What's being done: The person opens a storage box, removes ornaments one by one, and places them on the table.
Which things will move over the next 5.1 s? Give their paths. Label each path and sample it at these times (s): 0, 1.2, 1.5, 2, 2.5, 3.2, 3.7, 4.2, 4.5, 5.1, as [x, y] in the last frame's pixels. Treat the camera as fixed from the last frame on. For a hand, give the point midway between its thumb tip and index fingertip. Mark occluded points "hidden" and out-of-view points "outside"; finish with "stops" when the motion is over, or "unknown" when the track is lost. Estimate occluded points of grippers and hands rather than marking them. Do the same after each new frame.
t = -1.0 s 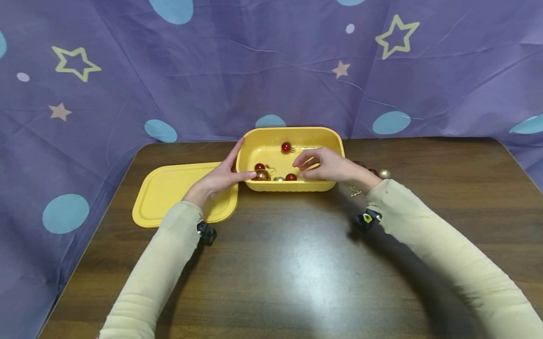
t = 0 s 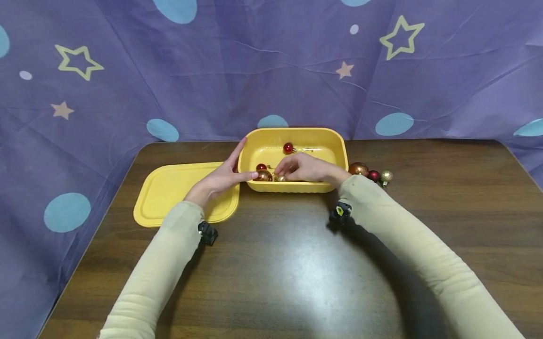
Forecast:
small gold ball ornament: [281, 178] [294, 156] [306, 154] [339, 148] [366, 151] [390, 163] [399, 171] [401, 176] stops
right hand: [274, 176] [284, 158] [297, 154] [335, 147] [360, 148] [383, 161] [394, 167] [396, 173] stops

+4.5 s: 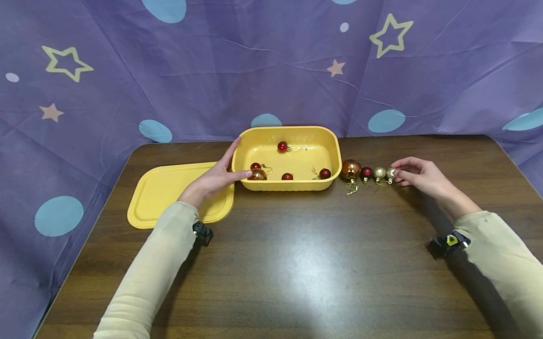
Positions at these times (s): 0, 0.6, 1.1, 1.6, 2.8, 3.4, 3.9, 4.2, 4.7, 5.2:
right hand: [387, 171] [386, 171] [386, 173] [384, 172] [384, 173] [389, 173] [386, 172] [386, 172] [389, 159] [349, 153]

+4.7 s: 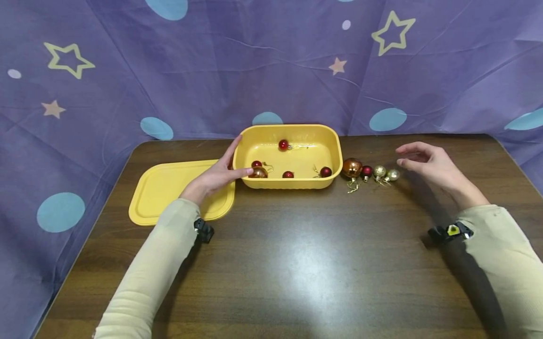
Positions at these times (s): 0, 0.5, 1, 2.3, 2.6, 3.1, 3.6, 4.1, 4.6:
large copper ball ornament: [259, 174] [259, 174] [259, 174] [260, 170] [256, 168] [263, 161] [289, 156] [322, 156] [352, 171]
right hand: [390, 158] [350, 152] [305, 154] [252, 172] [250, 170] [261, 160] [284, 154] [317, 154] [345, 169]

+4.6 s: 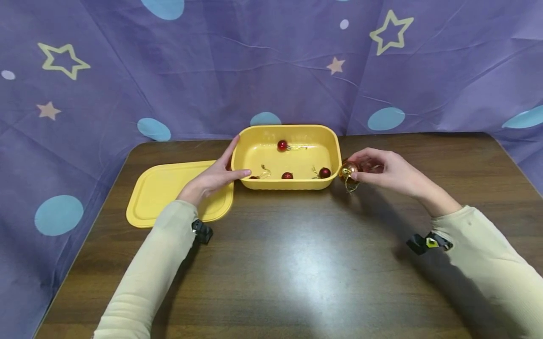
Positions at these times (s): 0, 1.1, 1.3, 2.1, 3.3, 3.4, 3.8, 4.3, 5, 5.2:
large copper ball ornament: [350, 171] [349, 193] [345, 194] [356, 189] stops
right hand: [343, 169] [349, 190] [341, 194] [352, 186] [324, 165] [314, 166] [289, 166] [280, 176] [280, 176] [279, 170]

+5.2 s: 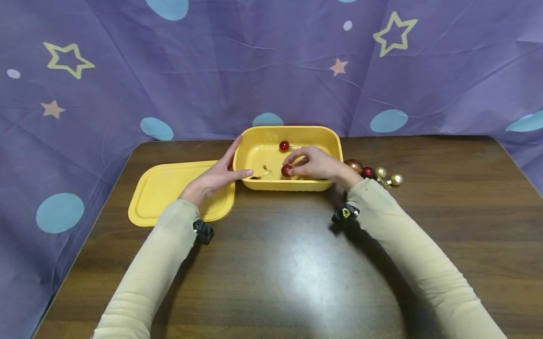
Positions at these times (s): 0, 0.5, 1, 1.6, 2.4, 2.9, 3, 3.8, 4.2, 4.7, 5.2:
small red ball ornament: [287, 169] [290, 164] [314, 159] [345, 163] [372, 174] [376, 183] [376, 184] [373, 190] stops
right hand: [280, 170] [284, 162] [307, 159] [339, 161] [367, 175] [371, 184] [371, 186] [371, 190] [373, 186] [369, 174] [351, 162]

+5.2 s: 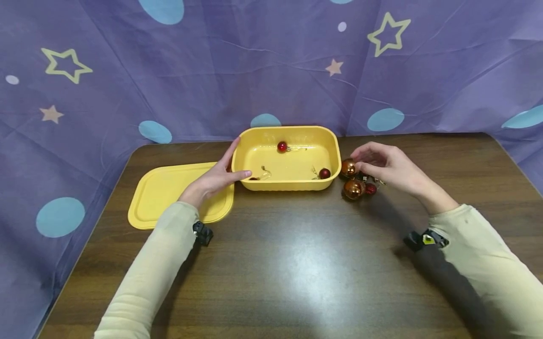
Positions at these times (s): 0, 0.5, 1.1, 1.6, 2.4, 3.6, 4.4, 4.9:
small red ball ornament: [255, 178] [255, 178] [255, 178] [255, 178] [253, 178] [270, 163] [301, 157] [326, 159]
right hand: [348, 162] [328, 160] [295, 171] [268, 175] [246, 179] [262, 163] [293, 155] [319, 158]

